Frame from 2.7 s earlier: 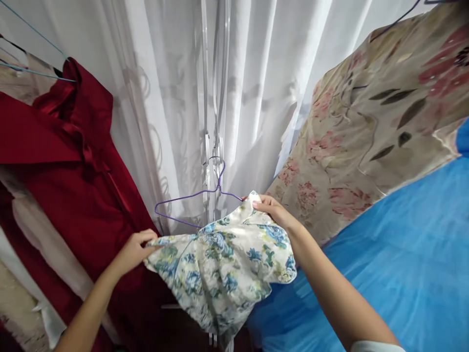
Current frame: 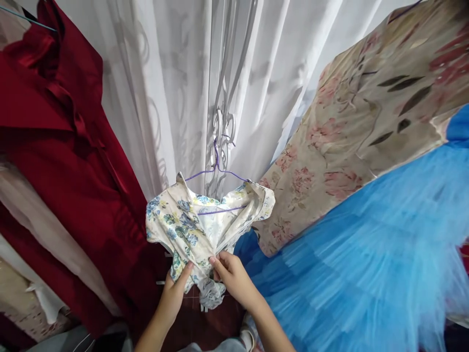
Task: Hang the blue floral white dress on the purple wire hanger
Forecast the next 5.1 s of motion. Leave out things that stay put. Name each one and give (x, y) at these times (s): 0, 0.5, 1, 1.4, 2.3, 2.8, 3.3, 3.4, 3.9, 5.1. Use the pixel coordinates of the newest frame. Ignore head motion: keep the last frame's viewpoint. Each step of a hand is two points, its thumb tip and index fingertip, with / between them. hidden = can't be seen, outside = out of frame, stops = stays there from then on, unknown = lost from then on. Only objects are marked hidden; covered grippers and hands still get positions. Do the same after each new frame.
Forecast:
blue floral white dress: (205, 235) (211, 232) (221, 225) (224, 235) (209, 227) (235, 284) (268, 270) (261, 258) (221, 243) (214, 273)
purple wire hanger: (215, 173) (215, 173) (215, 173) (215, 173) (215, 173) (215, 173) (215, 173) (215, 173) (215, 173) (174, 188)
left hand: (191, 262)/(186, 255) (216, 266)/(215, 262) (219, 272)/(225, 276) (221, 228)/(225, 213) (153, 216)/(157, 223) (236, 242)/(241, 240) (239, 277)/(231, 282) (229, 255)/(219, 266) (165, 236)/(163, 238) (169, 189)/(172, 189)
right hand: (211, 257)/(217, 274) (220, 262)/(219, 272) (229, 187)/(223, 195) (230, 194)/(225, 204) (214, 240)/(214, 253) (244, 250)/(230, 267) (290, 215)/(294, 225) (285, 197)/(283, 201) (248, 193)/(253, 198) (264, 220)/(237, 226)

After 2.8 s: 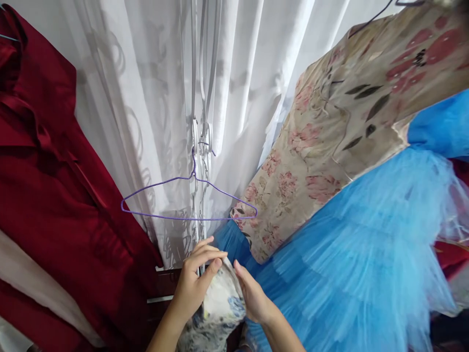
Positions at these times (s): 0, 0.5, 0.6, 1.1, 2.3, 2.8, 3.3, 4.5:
blue floral white dress: (216, 308) (252, 287) (245, 274) (204, 259) (191, 298) (177, 285) (205, 256) (212, 239)
purple wire hanger: (193, 182) (193, 182) (193, 182) (193, 182) (149, 204) (201, 196) (207, 181) (207, 181)
left hand: (217, 259)/(223, 255) (223, 297)/(216, 303) (212, 273)/(202, 286) (143, 254)/(142, 257) (147, 203)/(151, 202) (223, 204)/(223, 203) unknown
right hand: (227, 266)/(213, 287) (274, 225)/(279, 234) (268, 206)/(267, 210) (231, 203)/(237, 208) (238, 238)/(214, 244) (257, 236)/(245, 238) (262, 213)/(255, 219) (206, 256)/(206, 268)

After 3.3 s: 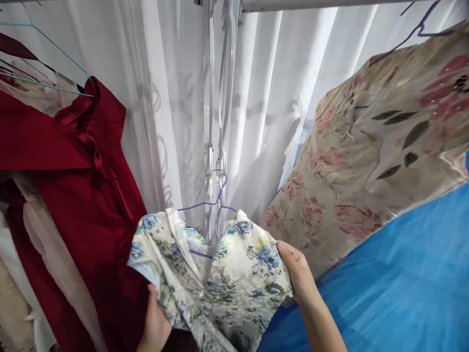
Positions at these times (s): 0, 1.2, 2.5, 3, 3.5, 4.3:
blue floral white dress: (213, 284) (222, 266) (208, 251) (225, 331) (256, 319) (203, 257)
right hand: (275, 242)/(268, 249) (214, 283)/(213, 297) (215, 256)/(219, 268) (213, 292)/(214, 285) (272, 267)/(279, 270) (247, 220)/(244, 216)

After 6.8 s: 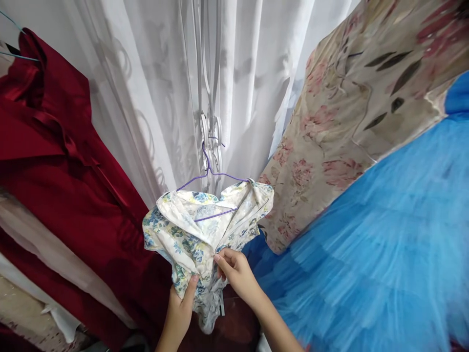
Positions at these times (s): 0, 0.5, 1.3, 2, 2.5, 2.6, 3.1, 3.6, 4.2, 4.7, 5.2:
blue floral white dress: (205, 242) (215, 234) (216, 237) (223, 232) (262, 272) (263, 266) (227, 240) (212, 228) (215, 252) (201, 268) (219, 252)
purple wire hanger: (209, 176) (209, 176) (209, 176) (209, 176) (209, 176) (209, 176) (209, 176) (209, 176) (167, 187) (235, 196) (221, 173)
left hand: (194, 276)/(192, 270) (219, 265)/(222, 264) (209, 194)/(214, 193) (176, 224)/(181, 228) (244, 270)/(246, 266) (237, 268)/(237, 263) (175, 238)/(171, 239) (155, 177)/(157, 166) (171, 186)/(170, 197) (257, 209)/(262, 210) (181, 264)/(188, 261)
right hand: (214, 256)/(218, 268) (220, 257)/(220, 265) (217, 196)/(219, 204) (214, 247)/(215, 243) (271, 232)/(274, 242) (281, 217)/(281, 224) (244, 185)/(232, 180) (244, 188)/(234, 184) (240, 225)/(225, 238) (279, 226)/(272, 235) (277, 207)/(270, 205)

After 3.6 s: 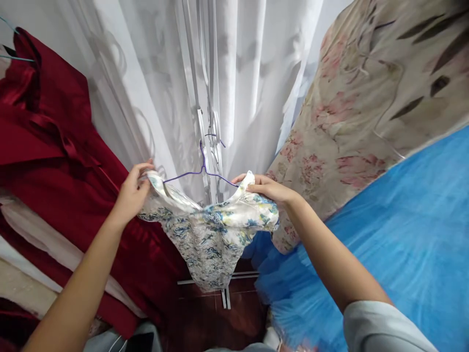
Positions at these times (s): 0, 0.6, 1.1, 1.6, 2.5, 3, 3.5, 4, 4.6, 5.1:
blue floral white dress: (210, 232) (211, 259) (196, 275) (218, 257) (215, 235) (223, 240) (223, 243) (215, 218) (235, 297) (265, 252)
purple wire hanger: (204, 173) (161, 190) (226, 204) (214, 176) stops
left hand: (151, 179)/(153, 167) (169, 187)/(169, 198) (257, 214)/(264, 214) (178, 267)/(187, 262) (220, 273)/(221, 273) (232, 286)/(239, 289) (223, 195)/(227, 195) (147, 196)/(147, 195) (243, 245)/(241, 247) (259, 300)/(247, 251)
right hand: (244, 190)/(234, 185) (233, 238)/(218, 250) (283, 231)/(275, 240) (281, 211)/(274, 208) (224, 273)/(228, 284) (226, 185)/(232, 195) (229, 197)/(227, 203) (224, 228)/(223, 234) (235, 265)/(233, 272) (265, 186)/(263, 193)

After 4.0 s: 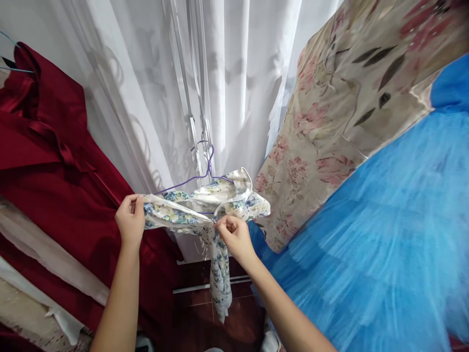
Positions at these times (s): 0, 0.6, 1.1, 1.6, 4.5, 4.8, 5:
blue floral white dress: (209, 217) (229, 289) (255, 246) (217, 240) hidden (213, 244) (205, 240)
left hand: (143, 197)/(144, 197) (236, 241)/(234, 243) (250, 289)/(240, 247) (151, 229)/(157, 232) unknown
right hand: (218, 225)/(217, 231) (229, 260)/(227, 267) (254, 185)/(253, 192) (243, 189)/(236, 189) (240, 266)/(232, 271) (221, 248)/(226, 258) (224, 246)/(226, 256)

